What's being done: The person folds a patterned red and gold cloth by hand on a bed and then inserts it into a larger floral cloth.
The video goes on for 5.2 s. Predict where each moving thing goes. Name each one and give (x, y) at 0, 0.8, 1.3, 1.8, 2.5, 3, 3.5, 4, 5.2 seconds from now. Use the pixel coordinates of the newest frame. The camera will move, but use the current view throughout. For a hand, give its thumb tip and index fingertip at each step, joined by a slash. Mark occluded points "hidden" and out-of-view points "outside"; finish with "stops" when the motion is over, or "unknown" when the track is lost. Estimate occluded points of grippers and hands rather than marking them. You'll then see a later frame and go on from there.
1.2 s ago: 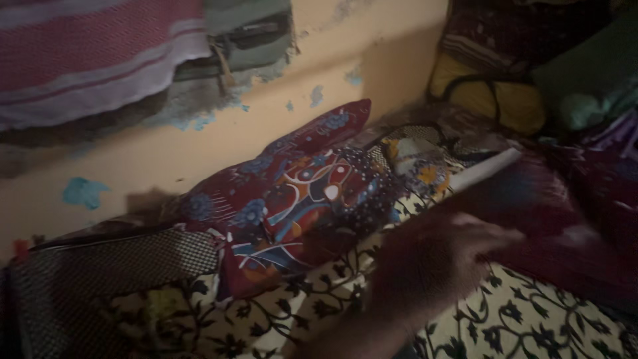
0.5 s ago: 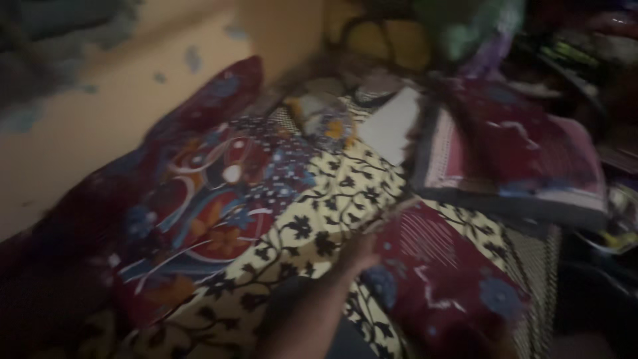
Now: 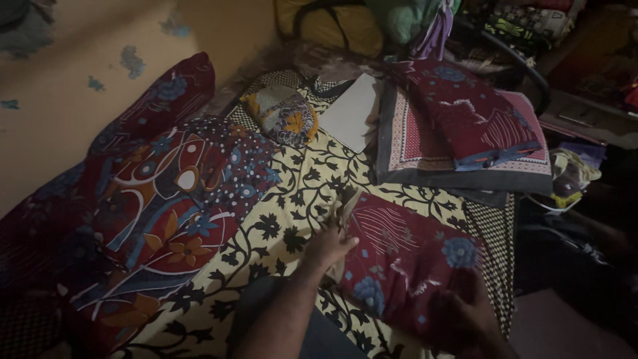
maroon floral cushion cover with beige-edged opening: (411, 264) (376, 244) (211, 203) (155, 226) (150, 202) (205, 190) (192, 205) stops
left hand: (357, 238)/(340, 221) (327, 222)/(312, 201) (82, 226)/(80, 209) (90, 312)/(67, 293) (105, 244)/(51, 218) (156, 214)/(143, 190) (79, 244)/(27, 246) (67, 238)/(18, 252) (144, 268)/(106, 230)
right hand: (448, 296)/(459, 274) (435, 254)/(446, 230) (282, 197)/(287, 151) (146, 298)/(125, 268) (135, 295)/(153, 239) (174, 259)/(195, 229) (159, 295)/(148, 252) (163, 294)/(148, 252) (302, 190)/(298, 171)

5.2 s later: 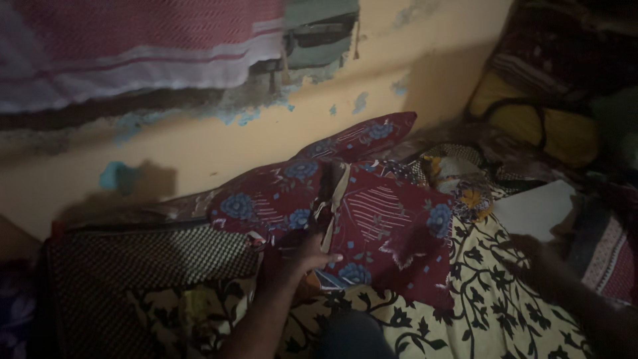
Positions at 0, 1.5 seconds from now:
maroon floral cushion cover with beige-edged opening: (391, 231) (408, 195)
left hand: (339, 260)/(324, 217) (353, 205)/(324, 195)
right hand: (502, 270)/(501, 250) (449, 227)/(470, 206)

